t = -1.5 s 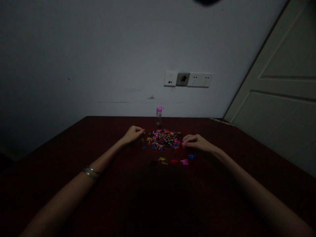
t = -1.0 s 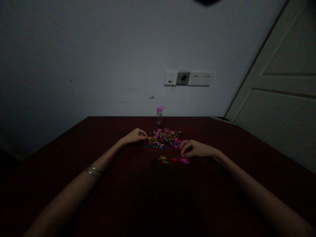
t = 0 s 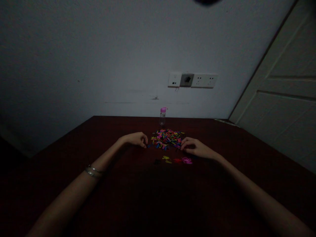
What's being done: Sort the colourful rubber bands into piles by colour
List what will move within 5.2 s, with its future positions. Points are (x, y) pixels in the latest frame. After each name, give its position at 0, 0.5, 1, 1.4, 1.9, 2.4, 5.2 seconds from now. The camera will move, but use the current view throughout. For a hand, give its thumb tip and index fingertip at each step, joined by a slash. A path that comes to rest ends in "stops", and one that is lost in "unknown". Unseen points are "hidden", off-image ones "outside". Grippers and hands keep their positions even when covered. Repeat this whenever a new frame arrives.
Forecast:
blue rubber band: (148, 146) (151, 144) (151, 142) (153, 140) (193, 152) hidden hidden
left hand: (145, 148)/(146, 146) (151, 146)/(153, 145) (151, 144)/(151, 145) (153, 141)/(153, 142) (189, 150)/(191, 152) (192, 148)/(192, 150) (146, 123)/(148, 129)
right hand: (185, 150)/(182, 151) (185, 148)/(183, 149) (185, 149)/(183, 149) (187, 146)/(185, 147) (196, 140)/(193, 140) (196, 139)/(192, 139) (266, 191)/(256, 181)

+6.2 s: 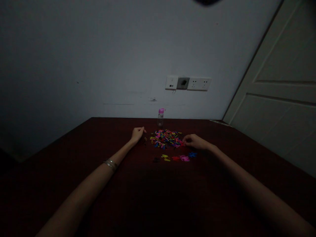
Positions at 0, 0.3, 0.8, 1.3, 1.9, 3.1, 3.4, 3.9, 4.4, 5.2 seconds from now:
red rubber band: (183, 144) (183, 144) (180, 150) (177, 158) hidden hidden hidden hidden hidden hidden
black rubber band: hidden hidden hidden hidden hidden (144, 144) (144, 146) (154, 158) hidden hidden
yellow rubber band: hidden hidden hidden hidden hidden hidden hidden hidden (171, 142) (165, 145)
left hand: (144, 127)/(146, 133) (144, 127)/(146, 133) (146, 128)/(147, 133) (161, 134)/(160, 140) (152, 138)/(153, 141) (143, 145)/(143, 146) (142, 145)/(144, 147) (154, 157)/(155, 158) (147, 147)/(149, 148) (150, 145)/(150, 146)
right hand: (186, 144)/(183, 144) (185, 143)/(184, 144) (182, 148)/(181, 149) (185, 156)/(178, 156) (186, 154)/(180, 156) (185, 148)/(181, 150) (184, 147)/(180, 149) (176, 149)/(175, 150) (174, 146)/(174, 148) (166, 149)/(166, 151)

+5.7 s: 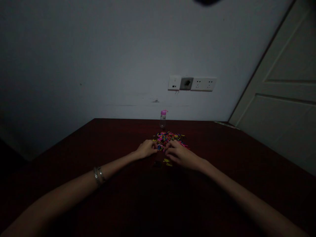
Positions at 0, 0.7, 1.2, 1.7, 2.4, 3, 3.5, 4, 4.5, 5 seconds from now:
blue rubber band: (159, 148) (177, 148) (195, 158) hidden hidden hidden hidden hidden hidden hidden
black rubber band: hidden hidden hidden (184, 137) (179, 141) (159, 159) hidden hidden hidden hidden
yellow rubber band: hidden (147, 141) (147, 141) (147, 141) (147, 141) (147, 141) (164, 155) (166, 161) hidden hidden
red rubber band: hidden hidden hidden hidden hidden hidden hidden (169, 150) (172, 152) (179, 162)
left hand: (158, 150)/(157, 150) (175, 148)/(175, 149) (190, 149)/(189, 151) (151, 133)/(150, 135) (145, 142)/(146, 139) (145, 141)/(146, 142) (160, 155)/(162, 157) (157, 152)/(159, 152) (149, 146)/(150, 147) (153, 146)/(152, 147)
right hand: (169, 156)/(167, 157) (200, 147)/(198, 148) (203, 147)/(199, 146) (187, 138)/(184, 137) (181, 141)/(180, 142) (163, 159)/(160, 160) (180, 150)/(178, 150) (171, 152)/(169, 152) (173, 151)/(173, 151) (183, 164)/(182, 165)

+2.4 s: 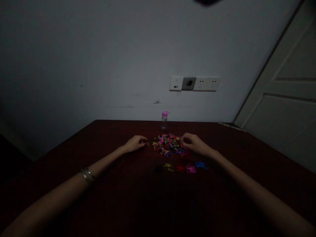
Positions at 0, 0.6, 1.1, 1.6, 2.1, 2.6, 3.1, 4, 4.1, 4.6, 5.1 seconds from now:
black rubber band: (181, 144) (159, 162) hidden hidden hidden hidden hidden hidden hidden hidden hidden
yellow rubber band: (148, 144) (148, 143) (165, 158) (168, 165) hidden hidden hidden hidden hidden hidden hidden
red rubber band: hidden hidden hidden (170, 153) (173, 155) (181, 166) hidden hidden hidden hidden hidden
yellow rubber band: hidden hidden hidden hidden (155, 148) (155, 147) (166, 160) (169, 164) hidden hidden hidden
left hand: (146, 144)/(147, 141) (146, 143)/(147, 144) (161, 159)/(163, 160) (158, 155)/(160, 155) (150, 148)/(151, 149) (154, 149)/(153, 149) (161, 159)/(162, 161) (153, 144)/(153, 142) (152, 144)/(153, 143) (153, 143)/(154, 144) (151, 140)/(151, 141)
right hand: (183, 144)/(182, 144) (164, 163)/(161, 164) (182, 153)/(180, 153) (172, 156)/(170, 154) (175, 154)/(174, 154) (185, 168)/(184, 170) (178, 154)/(175, 154) (172, 145)/(173, 148) (174, 145)/(175, 147) (173, 147)/(173, 150) (175, 146)/(173, 147)

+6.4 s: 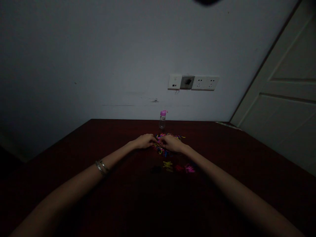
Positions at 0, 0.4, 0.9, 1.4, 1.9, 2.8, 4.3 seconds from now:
yellow rubber band: hidden hidden (156, 142) (156, 146) (167, 160) hidden hidden
yellow rubber band: hidden hidden (163, 141) (162, 141) (171, 157) hidden hidden
left hand: (153, 144)/(159, 143) (156, 144)/(159, 144) (156, 142)/(155, 144) (154, 146)/(156, 146) (165, 161)/(167, 162) (157, 150)/(159, 149) (163, 144)/(163, 146)
right hand: (164, 144)/(161, 145) (163, 143)/(161, 144) (163, 144)/(164, 145) (163, 143)/(163, 143) (176, 158)/(175, 158) (190, 151)/(188, 150) (187, 153)/(186, 154)

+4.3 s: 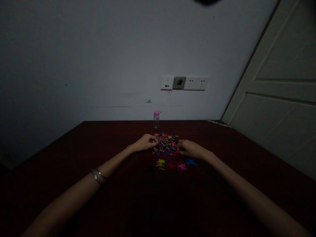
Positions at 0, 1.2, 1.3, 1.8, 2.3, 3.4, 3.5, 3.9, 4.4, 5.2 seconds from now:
red rubber band: (178, 151) (174, 157) (171, 161) hidden hidden hidden hidden hidden hidden hidden
pink rubber band: hidden hidden hidden hidden hidden (172, 145) (172, 146) (178, 151) (180, 161) hidden
left hand: (157, 144)/(157, 146) (168, 155)/(169, 155) (168, 154)/(168, 155) (167, 152)/(169, 154) (167, 146)/(168, 147) (170, 149)/(171, 150) (170, 149)/(171, 150) (168, 147)/(169, 147) (154, 155)/(159, 154) (159, 155)/(161, 154)
right hand: (180, 152)/(180, 153) (177, 158)/(176, 158) (175, 162)/(174, 163) (178, 153)/(177, 153) (175, 151)/(174, 152) (175, 150)/(173, 147) (174, 150)/(172, 147) (178, 152)/(179, 153) (181, 155)/(179, 156) (168, 153)/(167, 153)

